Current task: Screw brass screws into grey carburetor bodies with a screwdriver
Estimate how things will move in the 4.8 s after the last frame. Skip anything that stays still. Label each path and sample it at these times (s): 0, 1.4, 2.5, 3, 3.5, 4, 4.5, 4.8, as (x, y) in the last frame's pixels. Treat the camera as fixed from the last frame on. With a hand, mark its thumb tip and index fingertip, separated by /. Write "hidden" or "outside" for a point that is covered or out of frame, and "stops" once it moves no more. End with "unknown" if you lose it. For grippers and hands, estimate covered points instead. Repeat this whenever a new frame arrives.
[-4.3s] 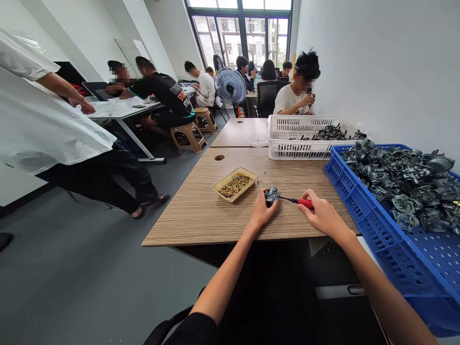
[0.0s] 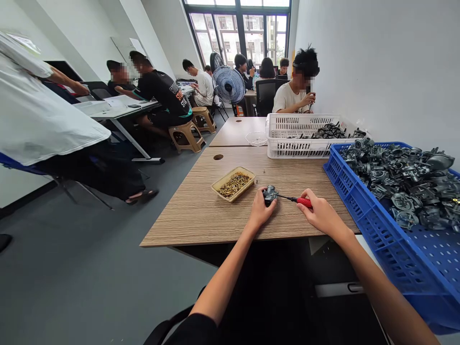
right hand: (299, 204)/(302, 202) (300, 204)/(301, 204) (299, 204)/(301, 204) (299, 204)/(301, 204) (298, 201)/(306, 213) (299, 199)/(305, 207) (305, 196)/(308, 202) (306, 196)/(307, 196)

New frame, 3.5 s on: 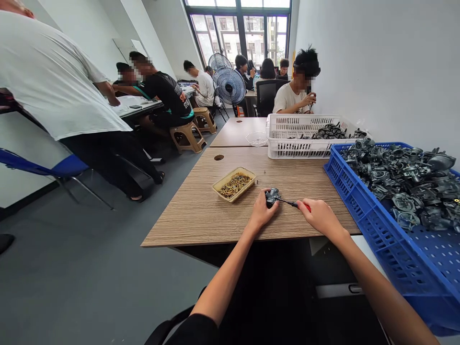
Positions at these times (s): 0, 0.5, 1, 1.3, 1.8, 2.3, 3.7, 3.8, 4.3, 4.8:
red-handled screwdriver: (295, 204) (297, 201) (300, 197) (301, 197) (300, 196) (300, 196) (300, 197) (303, 195) (304, 193) (301, 197)
right hand: (299, 202)/(306, 213) (299, 199)/(306, 207) (305, 197)/(308, 202) (307, 196)/(307, 196) (306, 196)/(306, 196) (306, 196)/(307, 195) (305, 197)/(311, 200) (308, 196)/(314, 198) (311, 199)/(313, 197) (274, 214)/(277, 189)

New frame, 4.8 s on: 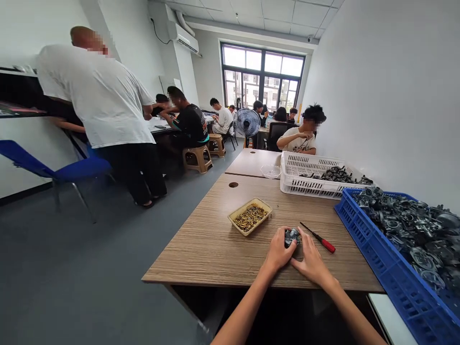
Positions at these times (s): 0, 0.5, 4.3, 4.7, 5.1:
right hand: (292, 255)/(297, 227) (291, 242)/(289, 224) outside (410, 265)/(418, 265) (424, 270)/(438, 273)

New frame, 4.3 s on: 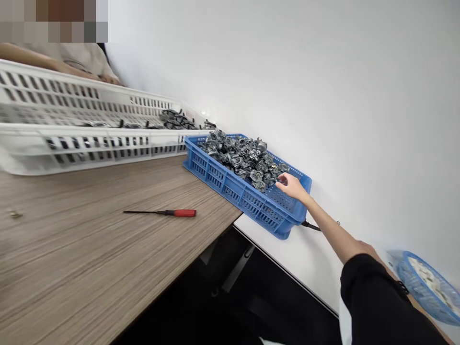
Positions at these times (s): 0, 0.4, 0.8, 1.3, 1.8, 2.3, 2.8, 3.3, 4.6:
red-handled screwdriver: (164, 213) (164, 213) (164, 213) (164, 213) (164, 213) (164, 213) (174, 212) stops
grey carburetor body: hidden hidden hidden (241, 168) (110, 254) (101, 264) (107, 255) stops
right hand: (277, 184)/(278, 180) (253, 185)/(257, 182) (260, 184)/(265, 181) (236, 182)/(238, 156) (95, 280)/(90, 238) (100, 289)/(111, 235) (180, 216)/(185, 205) (183, 214)/(187, 203) (184, 214)/(187, 203)

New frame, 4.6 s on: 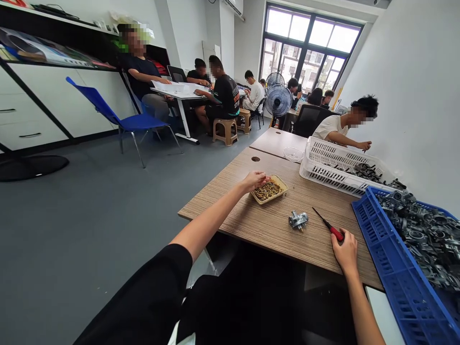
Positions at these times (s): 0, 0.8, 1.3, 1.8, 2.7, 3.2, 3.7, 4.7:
left hand: (270, 173)/(265, 176) (260, 185)/(263, 185) (259, 192)/(258, 190) (260, 193)/(260, 190) (298, 215)/(301, 215) (297, 216)/(300, 218) (304, 221)/(299, 212) (304, 221)/(303, 209)
right hand: (333, 234)/(337, 229) (333, 233)/(337, 230) (333, 234)/(337, 230) (333, 234)/(337, 230) (334, 233)/(337, 229) (334, 233)/(337, 229) (334, 232)/(334, 230) (343, 236)/(338, 230)

